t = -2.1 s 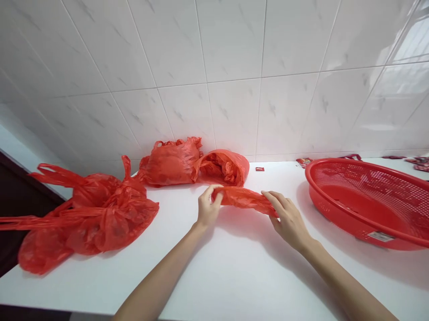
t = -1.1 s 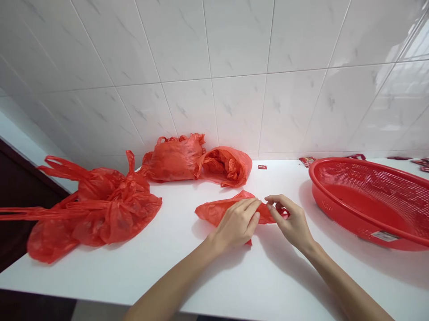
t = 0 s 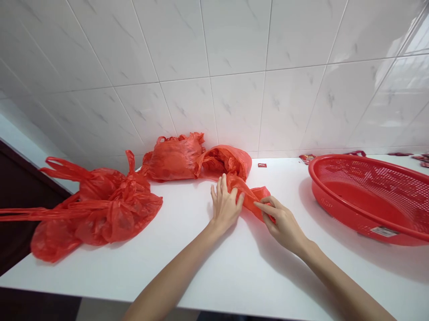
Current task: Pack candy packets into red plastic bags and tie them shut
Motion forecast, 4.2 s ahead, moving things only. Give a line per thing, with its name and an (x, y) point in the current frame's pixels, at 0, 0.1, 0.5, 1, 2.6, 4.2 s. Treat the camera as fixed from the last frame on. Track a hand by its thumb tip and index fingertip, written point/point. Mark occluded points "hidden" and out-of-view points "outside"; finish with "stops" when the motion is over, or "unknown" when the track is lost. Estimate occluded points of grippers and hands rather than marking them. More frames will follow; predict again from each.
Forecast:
red plastic bag: (248, 196) (245, 195) (257, 197) (258, 199) (251, 210) (251, 220)
left hand: (240, 193)/(239, 195) (234, 191)/(232, 194) (223, 212)/(231, 201) (227, 215)/(229, 205) unknown
right hand: (266, 211)/(251, 208) (266, 213)/(253, 213) (274, 205)/(281, 204) (285, 206)/(277, 197) (286, 219)/(278, 210) (284, 230)/(267, 217)

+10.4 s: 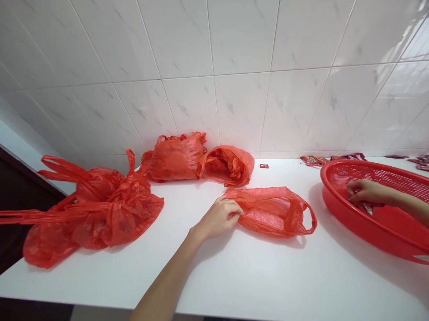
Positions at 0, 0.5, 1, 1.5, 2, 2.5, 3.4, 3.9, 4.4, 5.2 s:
red plastic bag: (268, 212) (270, 211) (258, 200) (264, 207) (272, 215) stops
large red and gold candy packet: hidden hidden hidden (276, 211) (276, 211) (278, 207) (261, 210) (264, 211) (265, 210) (262, 205)
left hand: (236, 214)/(243, 220) (236, 213)/(244, 219) (237, 209)/(243, 204) (244, 221)/(232, 237) (249, 231)/(251, 234) (246, 229)/(255, 224) (255, 214)/(256, 202) (255, 211)/(252, 205) (256, 210)/(253, 208) (251, 204)/(250, 206)
right hand: (341, 195)/(355, 199) (318, 182)/(334, 177) (261, 206)/(261, 208) (286, 196)/(278, 192) (275, 197)/(271, 192) (280, 214)/(274, 205) (265, 222)/(260, 220) (264, 201)/(266, 214) (270, 197)/(269, 212) (266, 204)/(261, 212)

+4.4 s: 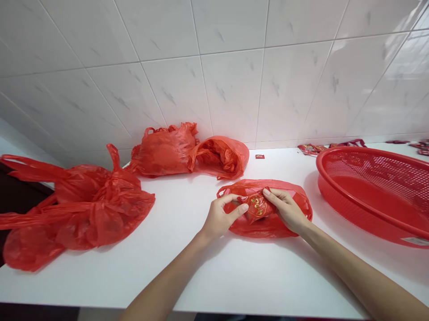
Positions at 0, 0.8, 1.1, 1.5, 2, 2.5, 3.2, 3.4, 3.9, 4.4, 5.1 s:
large red and gold candy packet: (255, 206) (253, 201) (255, 195) (256, 197) (255, 197) (254, 198) (256, 200) (259, 191) (255, 192) stops
left hand: (248, 205)/(246, 203) (242, 199)/(242, 201) (247, 205)/(247, 210) (247, 205)/(245, 211) (249, 206)/(249, 215) (249, 207)/(251, 214) (244, 212)/(238, 185) (243, 212)/(238, 183) (244, 219)/(243, 190) (245, 223)/(245, 192) (241, 226)/(247, 195)
right hand: (262, 191)/(262, 206) (258, 199)/(253, 207) (259, 200)/(256, 204) (256, 206)/(253, 207) (255, 207)/(252, 207) (255, 207)/(253, 207) (254, 205)/(253, 206) (259, 196)/(255, 196) (266, 197)/(261, 195) (255, 213)/(251, 204) (257, 214)/(249, 212)

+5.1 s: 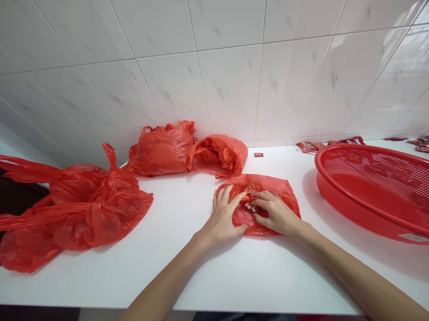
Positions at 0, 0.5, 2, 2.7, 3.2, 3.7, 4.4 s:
left hand: (240, 224)/(246, 194) (243, 206)/(249, 204) (245, 200)/(248, 201) (252, 210)/(252, 203) (237, 203)/(242, 196) (238, 204)/(245, 202) (239, 205)/(245, 199)
right hand: (256, 213)/(248, 210) (255, 202)/(248, 206) (255, 202)/(256, 204) (255, 201)/(260, 206) (261, 195)/(256, 195) (245, 201)/(246, 208) (249, 203)/(248, 206)

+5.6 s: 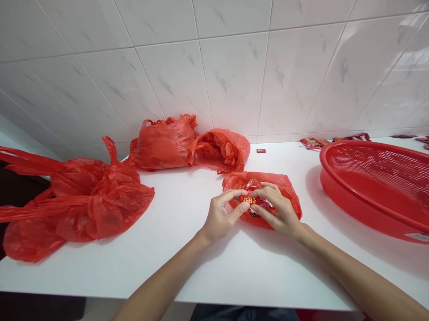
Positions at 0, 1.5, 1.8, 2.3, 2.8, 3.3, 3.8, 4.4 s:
pink and gold candy packet: hidden hidden hidden (270, 202) (269, 196) (257, 202) stops
left hand: (248, 202)/(249, 195) (254, 202)/(253, 212) (252, 202)/(251, 212) (247, 198)/(249, 200) (248, 206)/(254, 201) (249, 199)/(254, 201) (250, 199)/(252, 209) (250, 199)/(253, 203)
right hand: (253, 205)/(248, 200) (259, 195)/(260, 207) (258, 194)/(260, 208) (265, 190)/(265, 192) (271, 201)/(261, 191) (253, 205)/(250, 194) (255, 205)/(257, 210) (254, 206)/(256, 209)

